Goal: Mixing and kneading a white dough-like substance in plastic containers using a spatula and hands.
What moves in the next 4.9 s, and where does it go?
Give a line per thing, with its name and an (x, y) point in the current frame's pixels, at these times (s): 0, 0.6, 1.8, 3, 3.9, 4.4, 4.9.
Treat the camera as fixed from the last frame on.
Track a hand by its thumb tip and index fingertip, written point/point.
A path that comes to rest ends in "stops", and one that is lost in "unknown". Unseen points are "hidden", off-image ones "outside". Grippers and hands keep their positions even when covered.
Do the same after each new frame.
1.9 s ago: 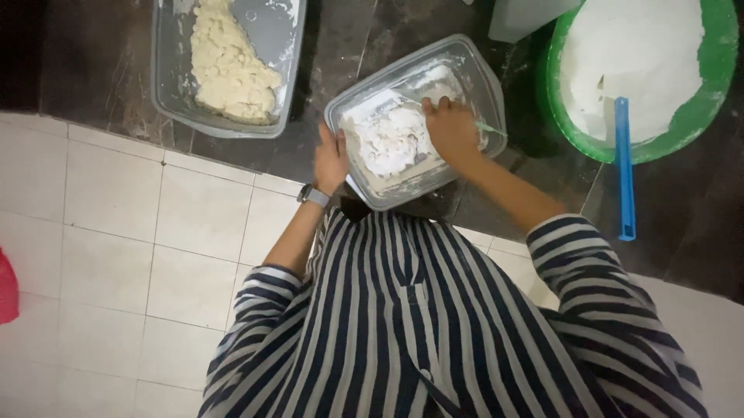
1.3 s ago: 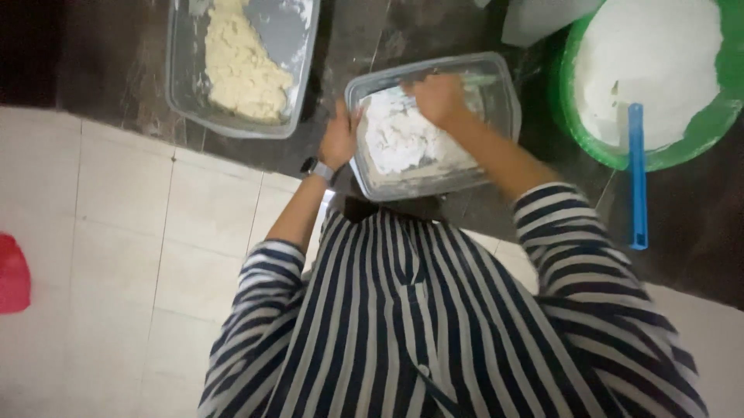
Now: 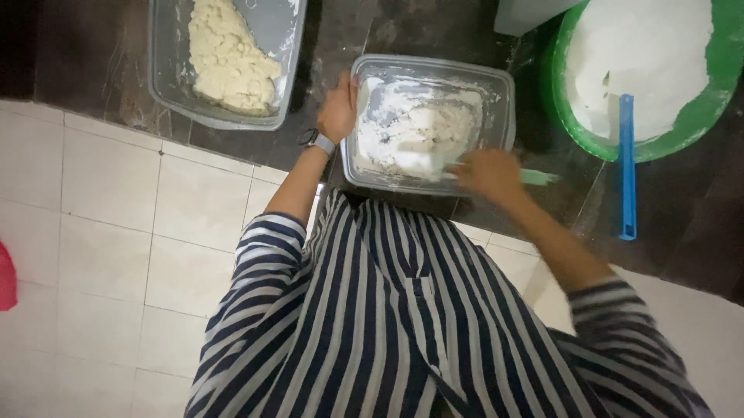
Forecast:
mint green spatula: (488, 173) (478, 144) (456, 155) (504, 161) (468, 133) (447, 166) (457, 138)
right hand: (449, 170)/(466, 175) (437, 133)/(462, 154) (457, 166)/(429, 135) (501, 162)/(505, 159) (451, 139)/(451, 128) (436, 170)/(416, 145) (441, 140)/(426, 122)

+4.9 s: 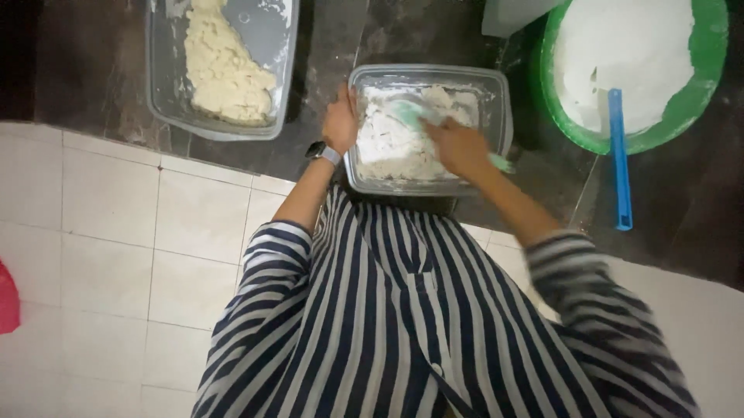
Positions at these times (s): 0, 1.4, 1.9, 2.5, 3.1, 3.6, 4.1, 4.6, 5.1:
gray plastic container of white dough: (427, 130) (428, 129) (430, 132) (428, 130) (429, 130) (442, 115) (423, 103) stops
mint green spatula: (453, 138) (456, 137) (472, 116) (439, 134) (471, 145) (481, 156) (494, 60) (511, 86) (492, 61)
white floury dough: (407, 137) (411, 137) (410, 144) (407, 145) (410, 146) (423, 134) (420, 128) stops
left hand: (353, 91)/(349, 91) (355, 85)/(350, 86) (366, 79)/(362, 83) (364, 73)/(364, 71) (366, 77)/(365, 74) (364, 81)/(364, 78) (344, 121)/(338, 125) (342, 121)/(339, 124) (345, 146)/(342, 148)
right hand: (438, 141)/(422, 124) (454, 153)/(442, 139) (451, 114)/(455, 120) (426, 143)/(405, 128) (461, 149)/(424, 125) (468, 165)/(435, 155) (493, 65)/(484, 79) (511, 94)/(500, 115) (489, 75)/(496, 80)

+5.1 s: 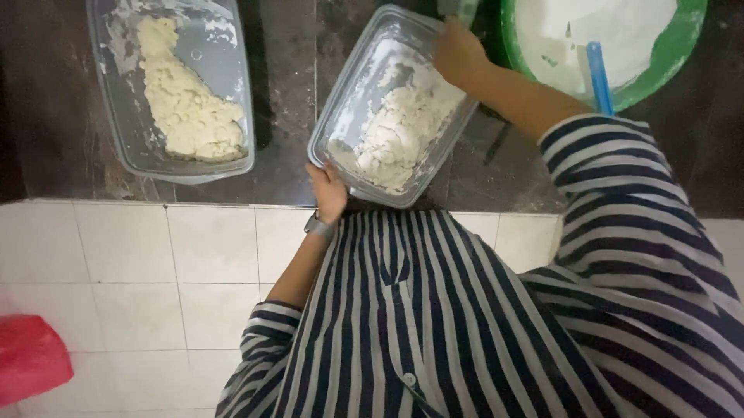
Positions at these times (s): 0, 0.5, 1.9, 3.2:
mint green spatula: (456, 49) (478, 92) (451, 140) (412, 163)
left hand: (325, 165)/(323, 167) (327, 159)/(327, 161) (336, 150)/(337, 145) (332, 146)/(335, 147)
right hand: (456, 64)/(464, 67) (459, 105)/(463, 112) (428, 138)/(428, 133) (396, 159)/(399, 156)

